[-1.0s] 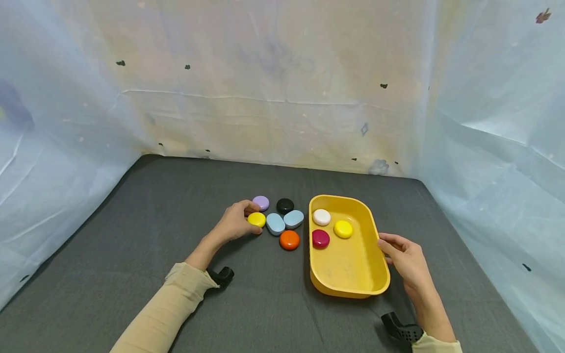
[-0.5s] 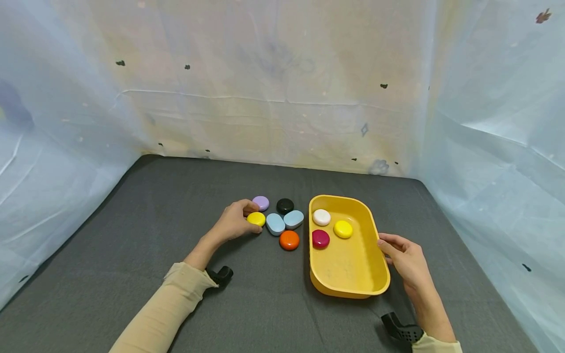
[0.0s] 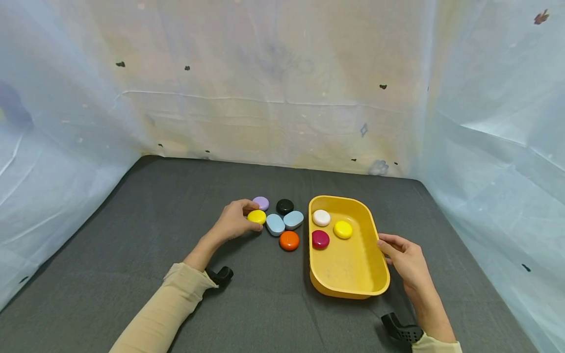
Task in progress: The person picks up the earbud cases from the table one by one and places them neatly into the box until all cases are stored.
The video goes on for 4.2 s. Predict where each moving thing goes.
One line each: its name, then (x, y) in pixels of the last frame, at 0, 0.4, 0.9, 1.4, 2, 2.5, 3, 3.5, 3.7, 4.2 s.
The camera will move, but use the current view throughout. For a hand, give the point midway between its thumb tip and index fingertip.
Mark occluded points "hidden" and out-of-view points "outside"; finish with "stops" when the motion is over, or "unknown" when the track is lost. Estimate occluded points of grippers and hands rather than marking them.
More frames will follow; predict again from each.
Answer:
yellow round earbud case: (257, 217) (259, 214) (261, 213) (272, 210) (302, 216) (326, 224) (338, 230) (340, 231) (339, 246) (339, 246)
left hand: (256, 218) (259, 216) (260, 214) (272, 211) (303, 217) (328, 224) (339, 231) (341, 233) (340, 230) (321, 216)

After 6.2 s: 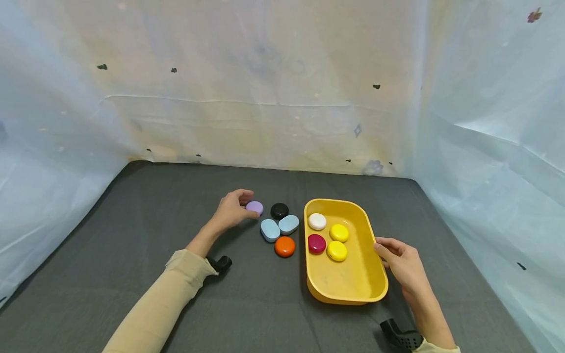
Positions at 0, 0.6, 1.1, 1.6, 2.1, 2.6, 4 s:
purple round earbud case: (254, 208) (254, 208) (255, 209) (253, 206) (254, 201) (259, 200) (295, 223)
left hand: (251, 205) (251, 209) (253, 209) (251, 206) (252, 201) (256, 200) (294, 225)

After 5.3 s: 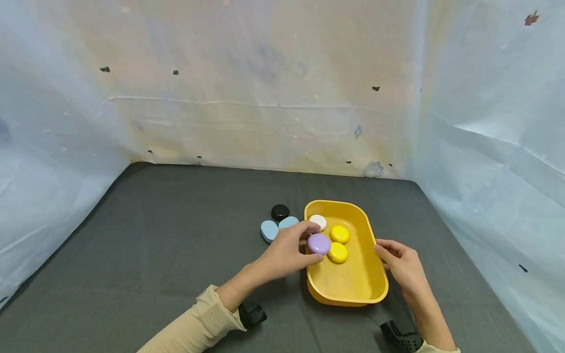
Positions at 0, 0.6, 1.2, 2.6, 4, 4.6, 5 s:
purple round earbud case: (319, 244) (322, 246) (334, 280) stops
left hand: (318, 245) (321, 247) (301, 224) (275, 227) stops

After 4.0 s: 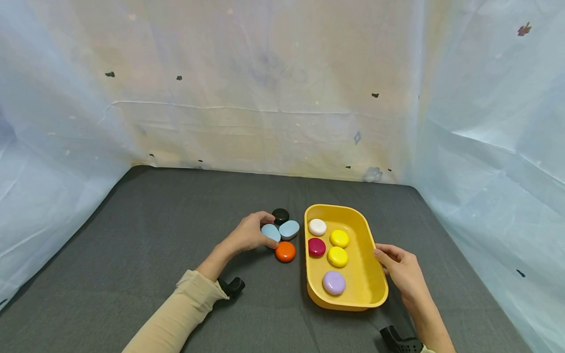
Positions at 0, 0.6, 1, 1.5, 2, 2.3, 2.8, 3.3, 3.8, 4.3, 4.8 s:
light blue oval earbud case: (271, 233) (271, 233) (271, 233) (271, 229) (271, 227) (273, 225) (274, 223) (277, 222) (279, 221) (286, 222) (293, 224)
left hand: (273, 233) (272, 234) (272, 233) (272, 228) (272, 226) (273, 224) (275, 223) (277, 222) (280, 221) (287, 222) (295, 225)

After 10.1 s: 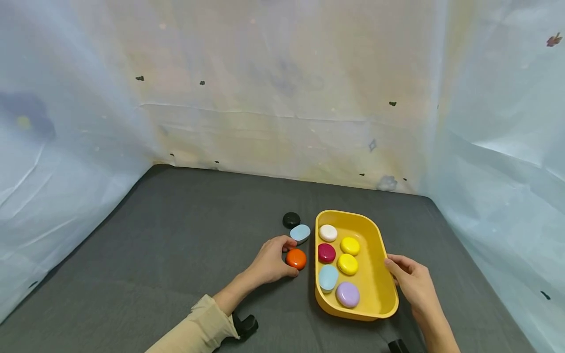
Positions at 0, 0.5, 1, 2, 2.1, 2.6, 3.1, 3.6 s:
orange round earbud case: (297, 259) (296, 259) (296, 255) (296, 252) (296, 252) (295, 249) (304, 232) (329, 229)
left hand: (294, 260) (294, 260) (294, 256) (295, 254) (294, 253) (294, 251) (303, 234) (328, 231)

